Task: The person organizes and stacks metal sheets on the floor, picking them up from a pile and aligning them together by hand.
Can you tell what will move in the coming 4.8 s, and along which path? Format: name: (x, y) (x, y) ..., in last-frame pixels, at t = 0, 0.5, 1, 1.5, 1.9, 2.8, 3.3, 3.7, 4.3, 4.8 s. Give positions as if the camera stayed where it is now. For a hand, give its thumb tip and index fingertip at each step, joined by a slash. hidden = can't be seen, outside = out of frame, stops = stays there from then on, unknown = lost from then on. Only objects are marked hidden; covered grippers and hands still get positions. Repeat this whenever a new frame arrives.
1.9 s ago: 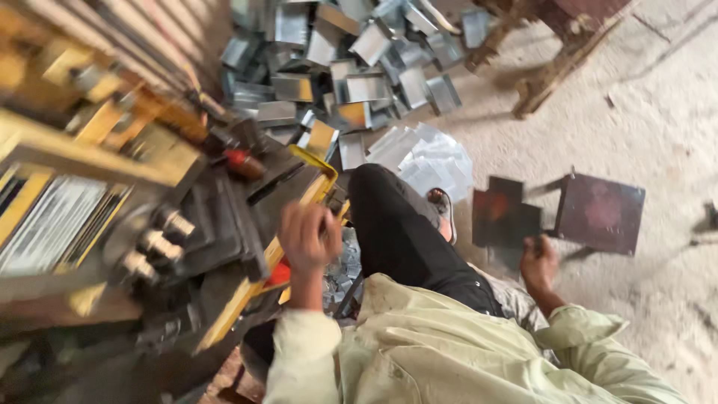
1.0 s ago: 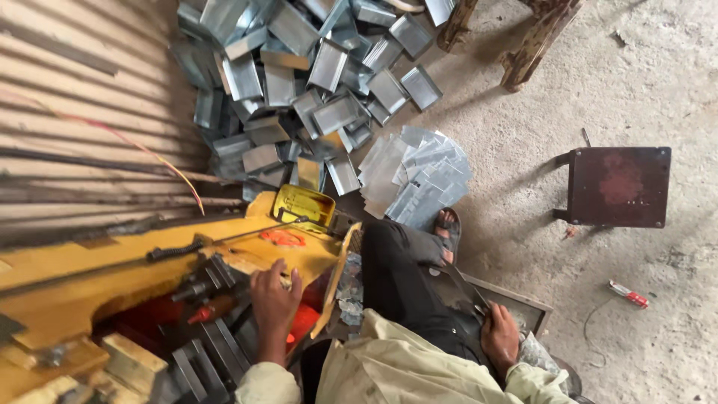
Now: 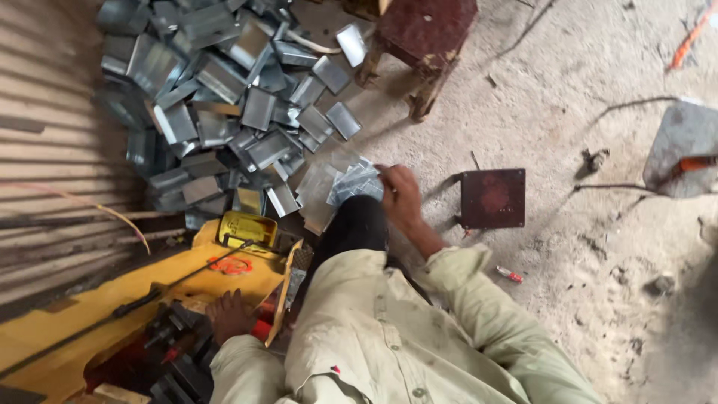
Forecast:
stack of notched metal sheets: (361, 177) (285, 205) (323, 230) (311, 215) (292, 224) (293, 285) (306, 288) (344, 279) (361, 268) (356, 267)
left hand: (262, 308)/(236, 285) (223, 323)/(202, 319) (306, 259)/(293, 249) (293, 232)/(297, 231) (291, 238)/(296, 245) (297, 287)/(299, 292) (310, 292)/(307, 298) (344, 284)/(336, 290) (348, 271)/(339, 280) (337, 273)/(332, 278)
right hand: (384, 182)/(378, 170) (336, 207)/(315, 199) (339, 222)/(340, 217) (315, 192)/(318, 190) (318, 188)/(317, 183) (326, 244)/(309, 236) (325, 250)/(315, 246) (328, 244)/(324, 240) (345, 243)/(335, 237) (352, 260)/(350, 255)

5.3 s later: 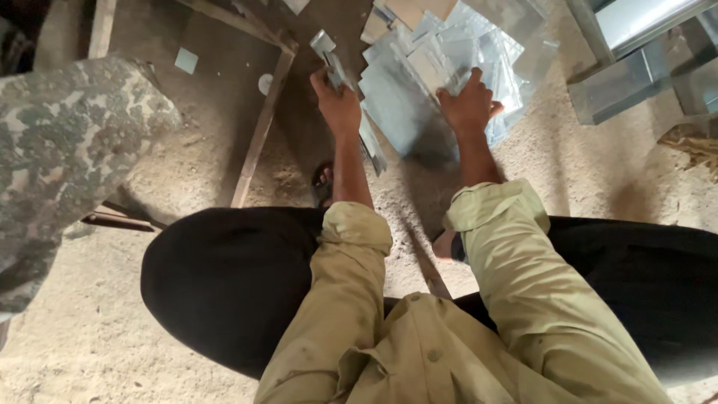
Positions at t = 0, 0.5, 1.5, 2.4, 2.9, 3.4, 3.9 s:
notched metal sheet: hidden hidden hidden hidden (441, 92) (432, 102) (410, 95)
left hand: (344, 83)/(329, 69) (347, 65)/(330, 65) (347, 60)/(331, 51) (334, 71)/(327, 58) (357, 62)/(325, 50) (350, 69)/(333, 57) (349, 68)/(330, 60)
right hand: (442, 95)/(478, 70) (392, 96)/(397, 88) (373, 111)/(393, 102) (399, 118)/(402, 98) (372, 89)/(379, 83) (456, 104)/(485, 96) (424, 90)/(440, 71)

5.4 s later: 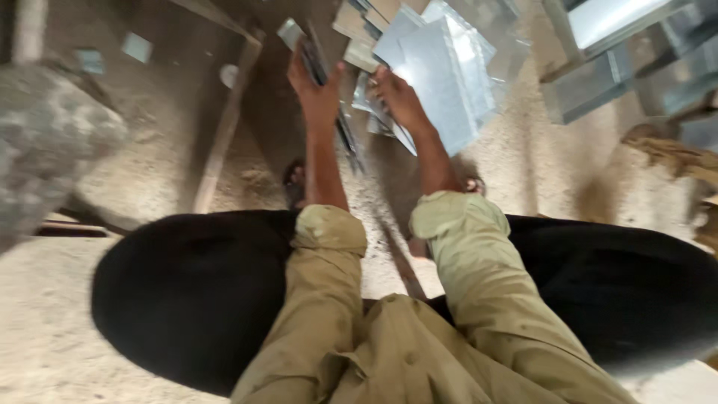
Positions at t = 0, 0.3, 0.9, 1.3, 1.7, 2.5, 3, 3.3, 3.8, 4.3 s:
stack of notched metal sheets: (334, 101) (336, 109) (333, 105) (329, 110) (334, 114) (335, 102) (348, 111) (348, 110) (343, 105) (345, 101)
notched metal sheet: (435, 81) (424, 85) (397, 102) (356, 94) (357, 106) hidden hidden hidden hidden hidden
left hand: (334, 69)/(296, 46) (329, 76)/(304, 50) (330, 78)/(306, 55) (330, 72)/(306, 57) (340, 68)/(313, 57) (332, 68)/(309, 52) (348, 66)/(319, 58) (344, 73)/(319, 56) stops
right hand: (381, 80)/(378, 81) (451, 102)/(494, 80) (421, 113)/(450, 99) (375, 93)/(385, 83) (359, 99)/(380, 103) (432, 90)/(472, 55) (372, 82)/(369, 97) (405, 52)/(407, 50) (452, 5)/outside outside

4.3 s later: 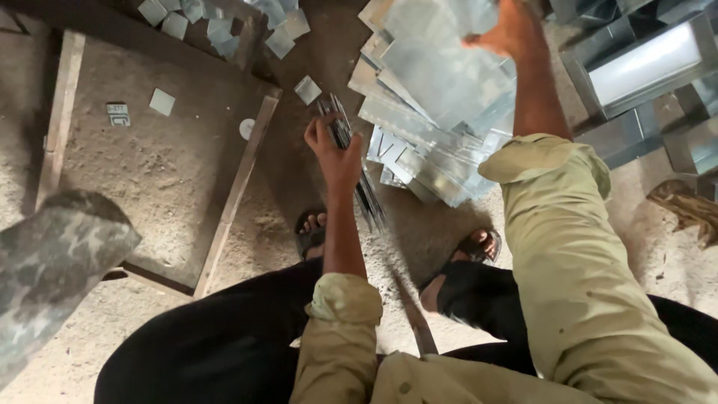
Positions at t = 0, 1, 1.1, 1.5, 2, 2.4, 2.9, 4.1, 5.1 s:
stack of notched metal sheets: (356, 163) (336, 191) (339, 186) (331, 168) (335, 169) (332, 171) (345, 180) (348, 183) (354, 189)
notched metal sheet: hidden (419, 74) (419, 74) (406, 47) (411, 60) (408, 58) (417, 98) hidden hidden
left hand: (355, 136)/(337, 118) (338, 147)/(312, 135) (337, 149)/(314, 137) (325, 136)/(303, 128) (334, 137)/(314, 129) (333, 139)/(311, 130) (344, 142)/(318, 130) (339, 152)/(307, 137) (359, 156)/(301, 142)
right hand: (465, 42)/outside (392, 133)/(385, 130) (419, 79)/(430, 61) (419, 54)/outside (432, 35)/outside (421, 56)/(457, 16) (436, 83)/(447, 48) (421, 238)/(395, 231) (388, 213)/(373, 214)

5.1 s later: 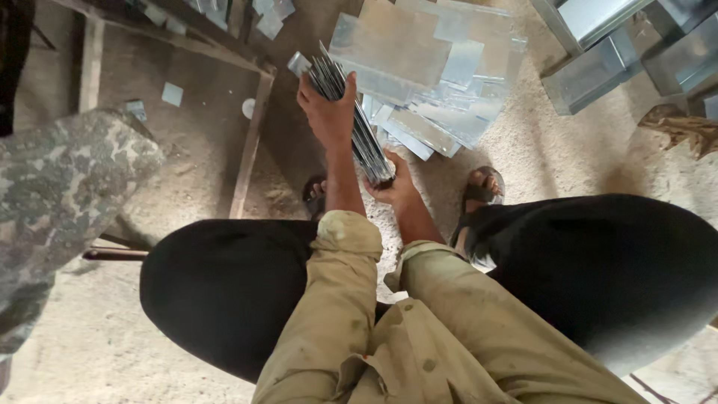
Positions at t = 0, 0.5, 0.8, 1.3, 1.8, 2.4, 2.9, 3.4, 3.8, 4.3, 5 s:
stack of notched metal sheets: (353, 121) (353, 122) (352, 116) (347, 120) (356, 134) (350, 135) (349, 137) (341, 143) (344, 141) (342, 133) (349, 92)
left hand: (352, 75)/(302, 72) (343, 75)/(287, 74) (341, 57)/(277, 65) (314, 16)/(273, 41) (372, 68)/(330, 62) (338, 90)/(321, 68) (349, 85)/(324, 95) (342, 91)/(326, 99) (334, 98)/(310, 104) (306, 102)/(282, 102) (268, 60)/(289, 66)
right hand: (389, 148)/(375, 153) (383, 148)/(367, 155) (382, 147)/(373, 154) (387, 154)/(378, 161) (386, 158)/(373, 164) (385, 157)/(369, 162) (394, 161)/(370, 169) (376, 164)/(365, 168) (377, 163)/(372, 165) (379, 146)/(381, 143) (385, 111)/(402, 98)

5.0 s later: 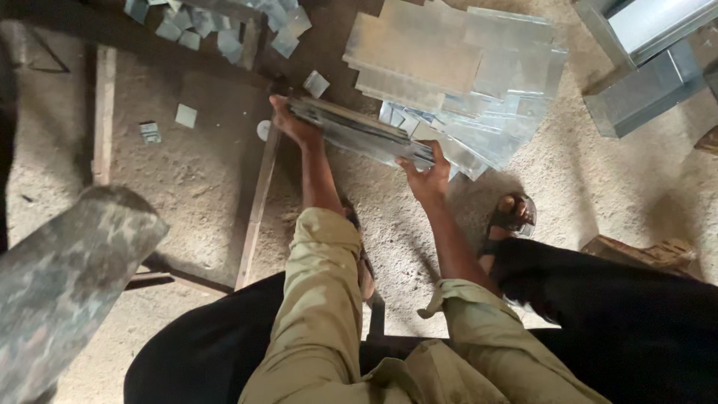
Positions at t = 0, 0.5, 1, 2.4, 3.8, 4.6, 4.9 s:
stack of notched metal sheets: (359, 132) (363, 123) (358, 130) (359, 137) (629, 264) outside outside
left hand: (271, 98)/(295, 102) (267, 89)/(307, 85) (270, 89)/(306, 81) (284, 86)/(310, 86) (666, 171)/(569, 129) outside outside
right hand: (398, 157)/(418, 142) (396, 164)/(422, 144) (390, 173)/(424, 148) (386, 171)/(410, 150) outside outside outside

